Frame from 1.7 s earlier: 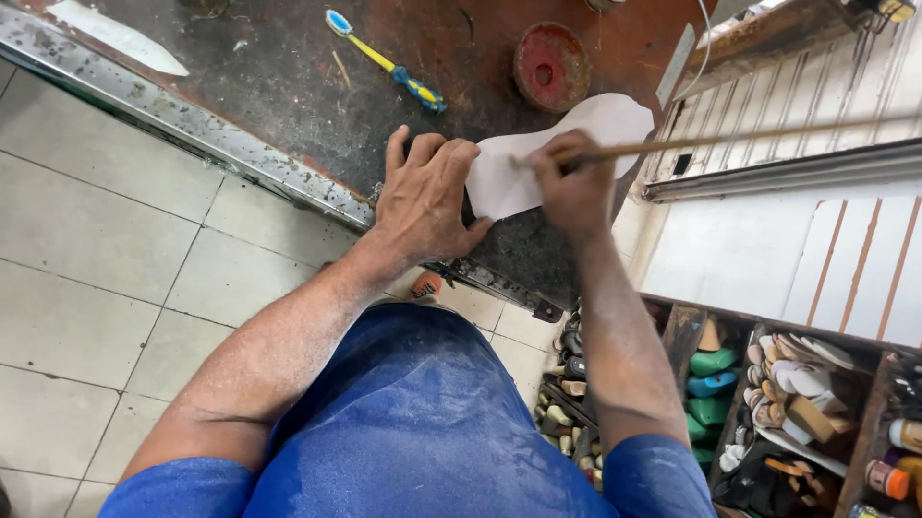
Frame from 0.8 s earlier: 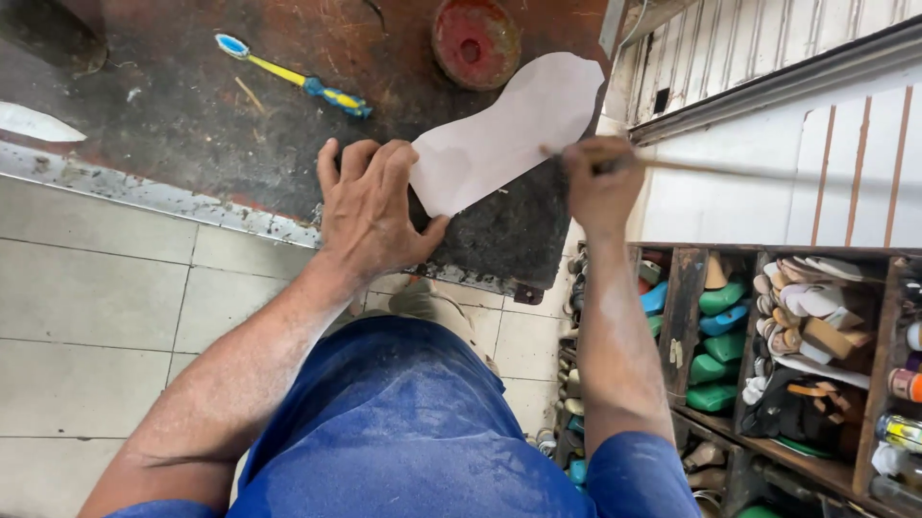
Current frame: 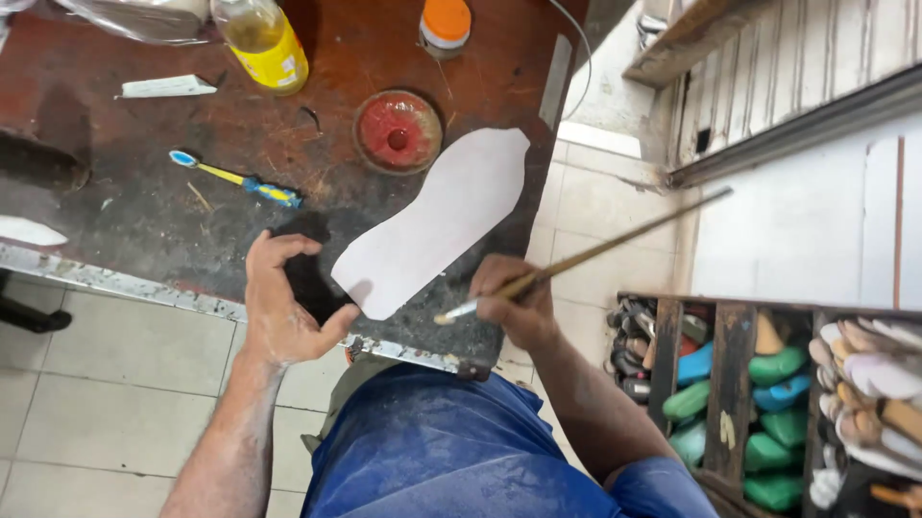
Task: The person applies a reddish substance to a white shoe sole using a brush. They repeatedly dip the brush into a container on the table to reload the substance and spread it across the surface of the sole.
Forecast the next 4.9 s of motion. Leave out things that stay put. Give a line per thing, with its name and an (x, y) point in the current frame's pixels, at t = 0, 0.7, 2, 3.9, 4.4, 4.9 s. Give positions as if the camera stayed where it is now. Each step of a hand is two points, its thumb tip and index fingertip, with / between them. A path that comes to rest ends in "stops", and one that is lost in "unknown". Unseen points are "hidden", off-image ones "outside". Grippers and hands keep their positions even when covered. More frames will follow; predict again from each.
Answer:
long wooden-handled brush: (583, 256) (575, 238) outside hidden hidden hidden
white shoe sole: (432, 226) (433, 235) outside outside stops
left hand: (360, 316)/(306, 247) (411, 360)/(347, 260) outside outside outside unknown
right hand: (475, 301)/(486, 289) (503, 319)/(497, 324) outside unknown

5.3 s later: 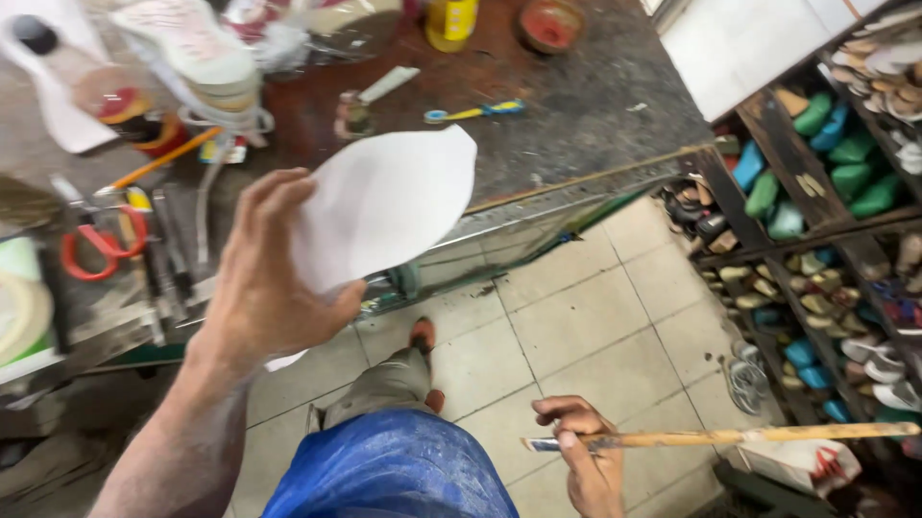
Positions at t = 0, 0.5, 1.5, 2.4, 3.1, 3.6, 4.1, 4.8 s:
long wooden-handled brush: (720, 436) (896, 322) outside outside outside outside outside outside
white shoe sole: (367, 223) (583, 113) (674, 74) (624, 83) (617, 82) (638, 73) (651, 66) (653, 61)
left hand: (354, 288)/(306, 184) (578, 160)/(592, 89) (640, 134)/(615, 66) (595, 167)/(549, 102) (584, 170)/(549, 103) (585, 163)/(547, 103) (586, 172)/(542, 115) (584, 175)/(542, 117)
right hand: (565, 435)/(555, 442) (731, 315)/(715, 319) (834, 103)/(839, 101) outside outside (700, 51)/(706, 36) (689, 51)/(699, 44) (687, 52)/(696, 47)

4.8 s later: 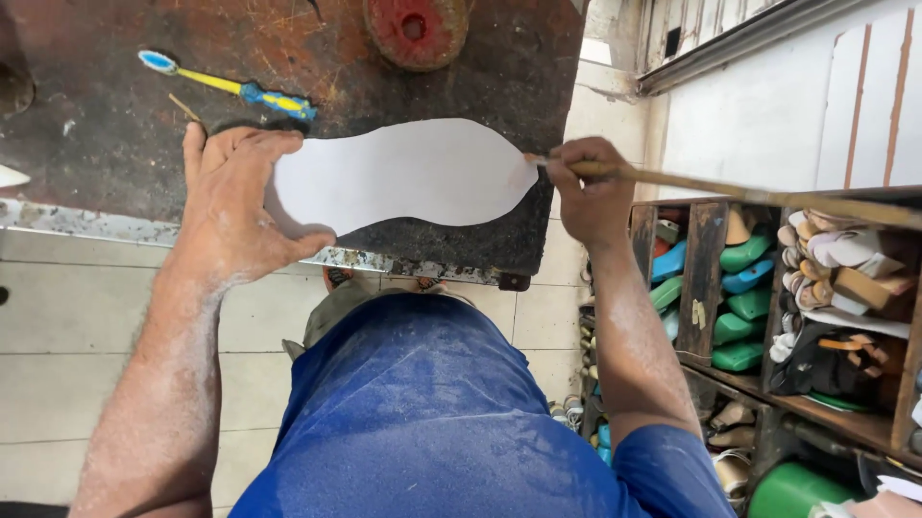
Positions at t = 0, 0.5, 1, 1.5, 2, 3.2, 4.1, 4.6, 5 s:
long wooden-handled brush: (725, 190) (722, 168) (678, 165) (717, 126) (708, 209) (710, 171) outside (630, 30) (715, 160)
white shoe sole: (403, 174) (405, 168) (402, 169) (402, 173) (402, 170) (401, 173) (367, 178) (361, 168) (387, 168)
left hand: (327, 248)/(298, 146) (327, 246)/(297, 144) (325, 245)/(299, 150) (326, 246)/(301, 152) (327, 247)/(299, 151) (327, 242)/(300, 150) (298, 250)/(262, 145) (291, 244)/(260, 135) (298, 238)/(267, 141)
right hand: (553, 158)/(560, 160) (548, 176)/(555, 180) (515, 157)/(524, 163) (544, 160)/(558, 163) (520, 195)/(522, 207) (523, 121)/(535, 120) outside outside/(508, 17) (546, 148)/(566, 138)

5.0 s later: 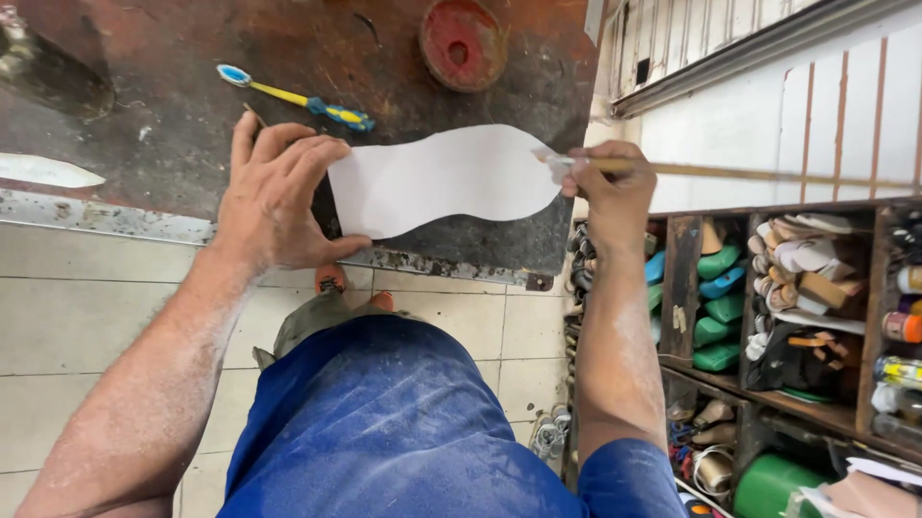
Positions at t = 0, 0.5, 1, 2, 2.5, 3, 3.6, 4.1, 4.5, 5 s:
long wooden-handled brush: (728, 173) (692, 127) (705, 140) (693, 240) (724, 154) (720, 200) (688, 109) outside outside (674, 139)
right hand: (578, 162)/(596, 153) (546, 168)/(555, 168) (572, 145)/(586, 145) (545, 216)/(551, 223) (589, 153)/(601, 154) (575, 182)/(588, 184) (525, 128)/(527, 141) (470, 42)/(473, 45) (490, 21)/(499, 17) (558, 110)/(556, 130)

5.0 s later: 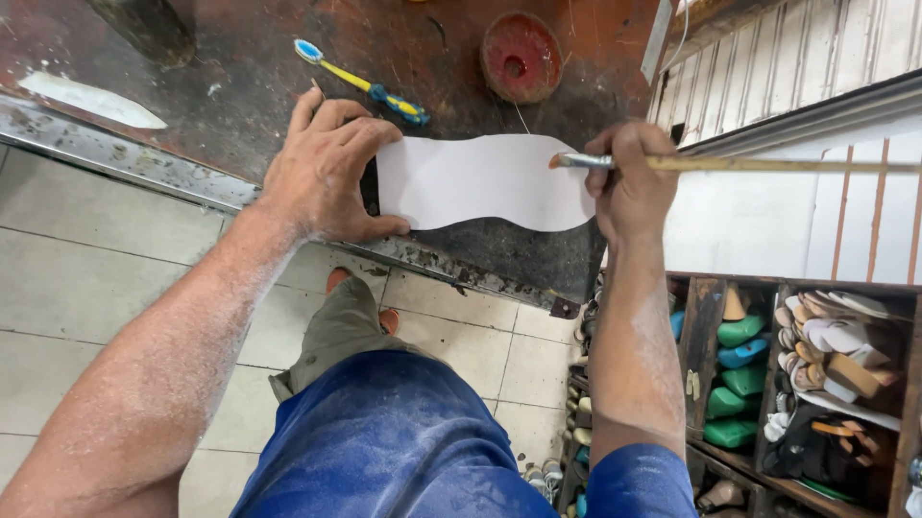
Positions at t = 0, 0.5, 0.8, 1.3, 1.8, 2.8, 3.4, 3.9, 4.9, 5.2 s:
long wooden-handled brush: (738, 164) (742, 166) (732, 148) (738, 162) (744, 163) (734, 237) (749, 237) (764, 262) (760, 285) (752, 311)
right hand: (620, 124)/(614, 144) (602, 143)/(612, 154) (579, 180)/(582, 184) (608, 150)/(615, 158) (588, 144)/(594, 153) (572, 214)/(581, 223) (619, 197)/(625, 211) (621, 198)/(632, 197) (618, 216)/(629, 216) (609, 224)/(613, 230)

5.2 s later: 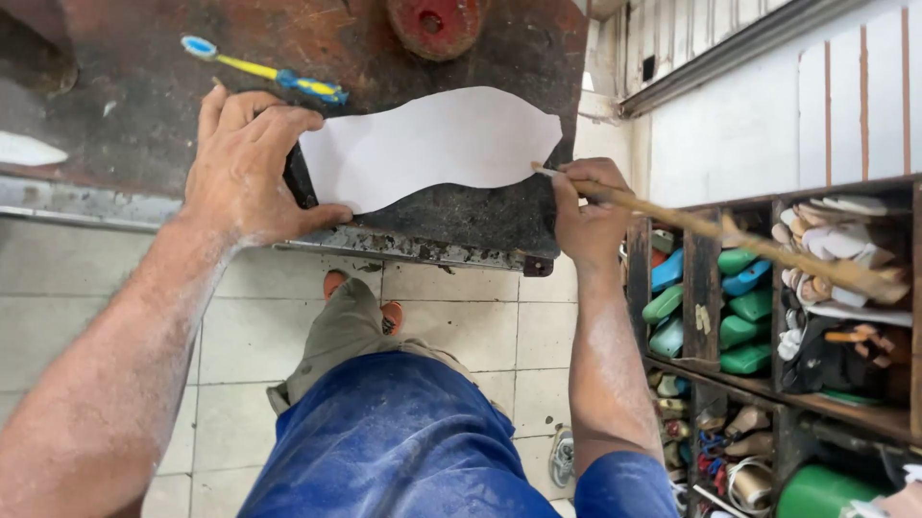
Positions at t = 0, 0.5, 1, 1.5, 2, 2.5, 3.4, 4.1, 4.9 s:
long wooden-handled brush: (720, 232) (725, 124) (679, 104) outside outside (621, 5) (607, 98) (592, 160) (615, 219)
white shoe sole: (429, 144) (427, 145) (407, 133) (383, 109) (390, 121) (389, 127) (378, 130) (399, 130) (403, 131)
left hand: (342, 221)/(314, 123) (340, 223)/(314, 125) (332, 211)/(308, 126) (319, 193)/(289, 115) (327, 208)/(290, 113) (319, 210)/(287, 108) (310, 206)/(288, 114) stops
right hand: (560, 170)/(565, 175) (565, 103)/(578, 113) (505, 128)/(515, 124) outside outside (498, 30)/(515, 31) (450, 89)/(463, 87) (409, 165)/(420, 162) (456, 185)/(457, 185)

